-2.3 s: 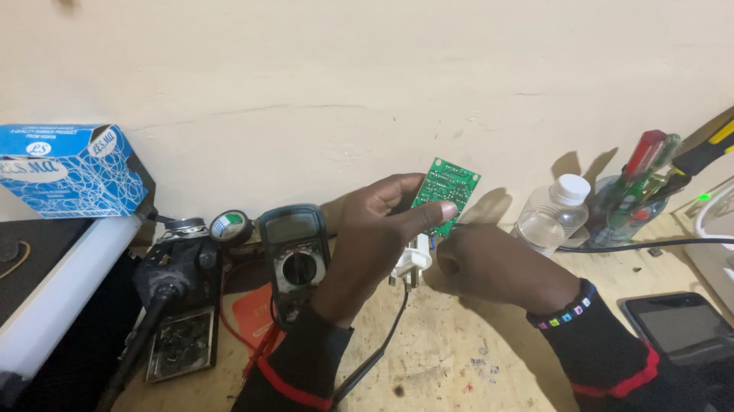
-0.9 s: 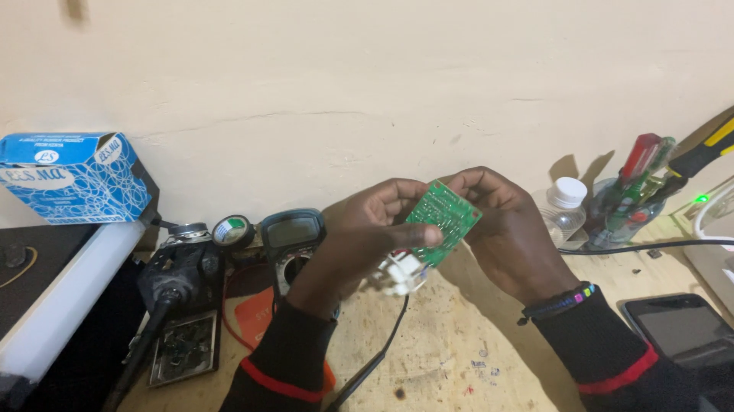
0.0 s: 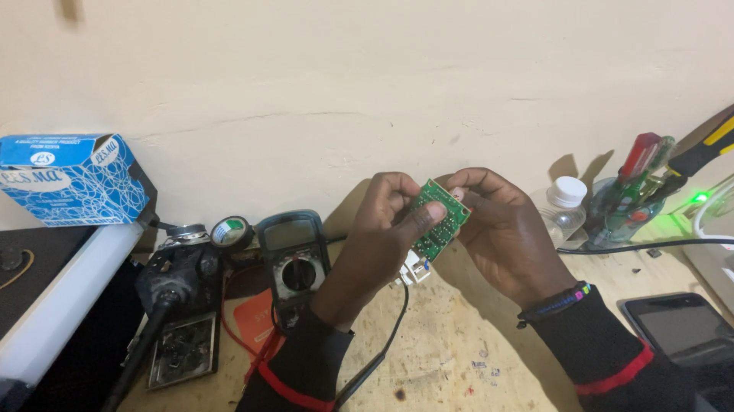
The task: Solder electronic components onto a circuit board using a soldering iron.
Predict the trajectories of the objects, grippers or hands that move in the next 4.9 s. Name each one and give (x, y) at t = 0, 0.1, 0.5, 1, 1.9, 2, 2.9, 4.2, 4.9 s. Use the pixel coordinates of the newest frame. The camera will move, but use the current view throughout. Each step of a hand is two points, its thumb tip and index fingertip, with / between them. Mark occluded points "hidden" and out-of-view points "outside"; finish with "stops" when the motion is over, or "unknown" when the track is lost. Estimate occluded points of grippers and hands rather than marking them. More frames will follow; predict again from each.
green circuit board with attached white plug socket: (435, 223) (436, 221) (436, 219) (435, 249) (415, 260) (415, 261) (416, 234) (435, 212) (433, 214)
left hand: (447, 207)/(425, 188) (448, 207)/(424, 187) (442, 214)/(421, 196) (461, 260)/(437, 245) (440, 207)/(443, 211) (437, 206)/(443, 211) (421, 201)/(422, 203) (437, 217)/(430, 224) (425, 214)/(424, 225)
right hand: (450, 194)/(443, 179) (451, 191)/(443, 177) (456, 186)/(452, 174) (435, 204)/(430, 197) (445, 206)/(438, 194) (438, 208)/(429, 191) (432, 226)/(418, 200) (439, 235)/(422, 186) (428, 232)/(414, 179)

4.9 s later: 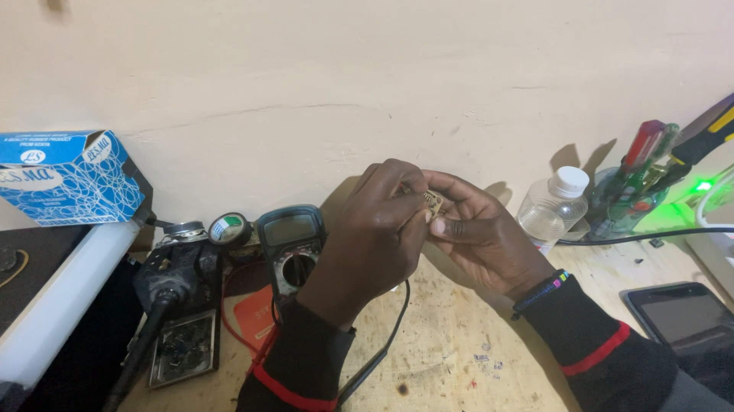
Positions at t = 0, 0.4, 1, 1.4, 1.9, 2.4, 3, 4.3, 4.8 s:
green circuit board with attached white plug socket: (431, 209) (432, 208) (428, 207) (428, 208) (422, 223) (419, 228) (418, 230) (416, 216) (417, 224)
left hand: (423, 209)/(422, 221) (422, 206)/(421, 217) (422, 203)/(421, 212) (425, 201)/(424, 208) (422, 201)/(429, 209) (420, 203)/(428, 208) (417, 207)/(425, 210) (410, 243)/(422, 189) (398, 257)/(428, 192)
right hand: (427, 228)/(412, 174) (428, 227)/(412, 175) (424, 223)/(414, 173) (432, 216)/(414, 178) (433, 217)/(419, 186) (437, 212)/(418, 183) (435, 213)/(415, 186) (441, 220)/(428, 188) (437, 226)/(425, 195)

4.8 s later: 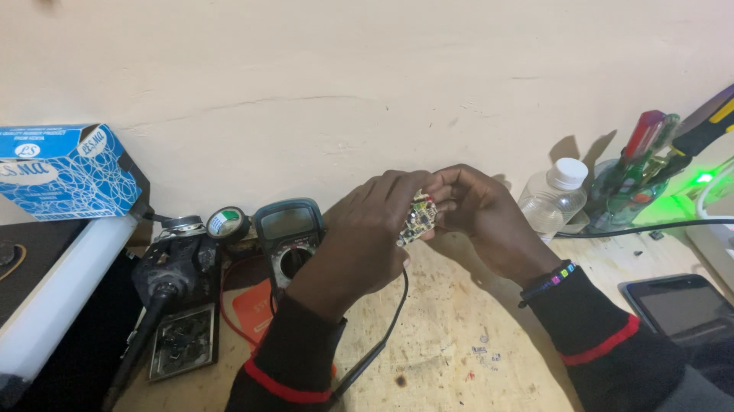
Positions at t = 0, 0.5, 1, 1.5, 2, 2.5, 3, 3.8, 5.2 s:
green circuit board with attached white plug socket: (417, 217) (410, 214) (403, 201) (394, 193) (385, 195) (387, 198) (387, 198) (385, 199) (410, 205)
left hand: (398, 251)/(428, 185) (391, 234)/(418, 191) (398, 222)/(398, 172) (411, 205)/(407, 168) (409, 193)/(407, 184) (426, 193)/(412, 196) (425, 190)/(413, 187) (421, 190)/(409, 181) (428, 155)/(441, 174)
right hand: (438, 220)/(426, 188) (431, 223)/(414, 199) (425, 248)/(409, 242) (435, 239)/(424, 237) (440, 197)/(440, 185) (433, 208)/(437, 200) (434, 207)/(434, 198) (431, 202)/(426, 202) (429, 193)/(432, 194)

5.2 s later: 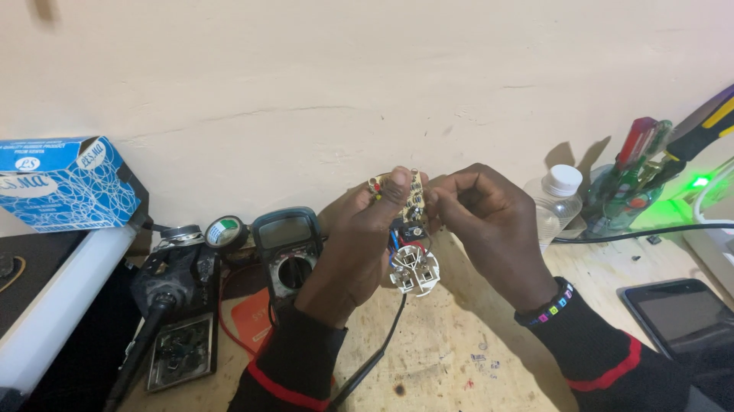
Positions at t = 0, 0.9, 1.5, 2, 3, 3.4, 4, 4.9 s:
green circuit board with attached white plug socket: (405, 212) (408, 207) (411, 207) (408, 207) (411, 227) stops
left hand: (421, 162)/(436, 180) (443, 216)/(435, 179) (447, 226)/(438, 182) (443, 214)/(436, 185) (422, 193)/(425, 187) (415, 199)/(425, 184) (404, 195)/(416, 185) (407, 184)/(422, 181)
right hand: (424, 200)/(427, 200) (437, 196)/(437, 197) (439, 196)/(436, 200) (440, 193)/(431, 198) (427, 200)/(423, 206) (425, 205)/(417, 209) (422, 211)/(415, 208) (423, 215)/(421, 215)

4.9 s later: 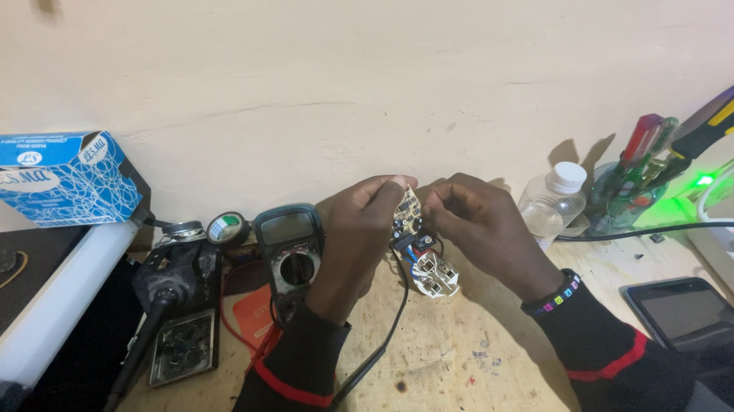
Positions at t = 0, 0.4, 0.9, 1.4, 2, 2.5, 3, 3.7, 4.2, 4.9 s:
green circuit board with attached white plug socket: (408, 223) (408, 222) (408, 221) (409, 222) (412, 221) (416, 227) (421, 226) (424, 232) (415, 228) (414, 224)
left hand: (409, 181)/(424, 177) (415, 187)/(430, 187) (410, 186)/(423, 190) (415, 192)/(428, 190) (419, 190)/(432, 184) (421, 193)/(430, 186) (416, 196)/(428, 186) (424, 195)/(435, 185) (413, 190)/(420, 174) (421, 203)/(431, 179)
right hand: (425, 212)/(422, 212) (432, 202)/(423, 200) (432, 202)/(425, 204) (429, 196)/(424, 204) (431, 198)/(430, 204) (430, 198)/(428, 203) (430, 193)/(430, 203) (434, 194)/(434, 205) (426, 200)/(417, 203) (430, 201)/(425, 200)

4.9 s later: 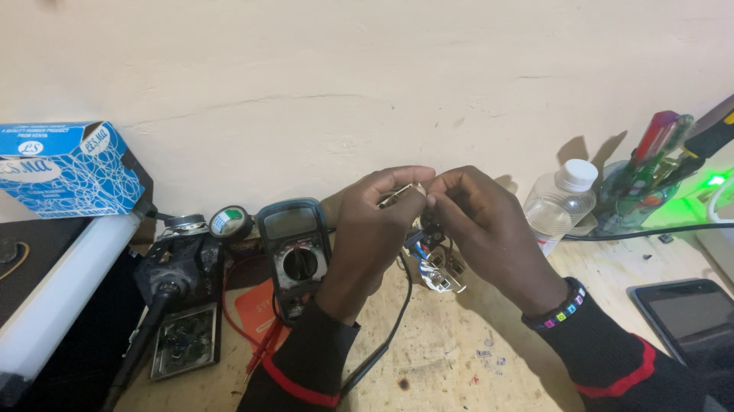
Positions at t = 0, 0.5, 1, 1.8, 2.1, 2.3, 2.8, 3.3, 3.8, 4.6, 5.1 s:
right hand: (435, 198)/(430, 197) (432, 201)/(428, 203) (430, 206)/(425, 205) (435, 209)/(426, 206) (437, 211)/(428, 206) (431, 214)/(430, 210) (425, 209)/(426, 204) (434, 203)/(427, 206) (430, 208)/(427, 207) (433, 204)/(428, 203) (426, 213)/(433, 213)

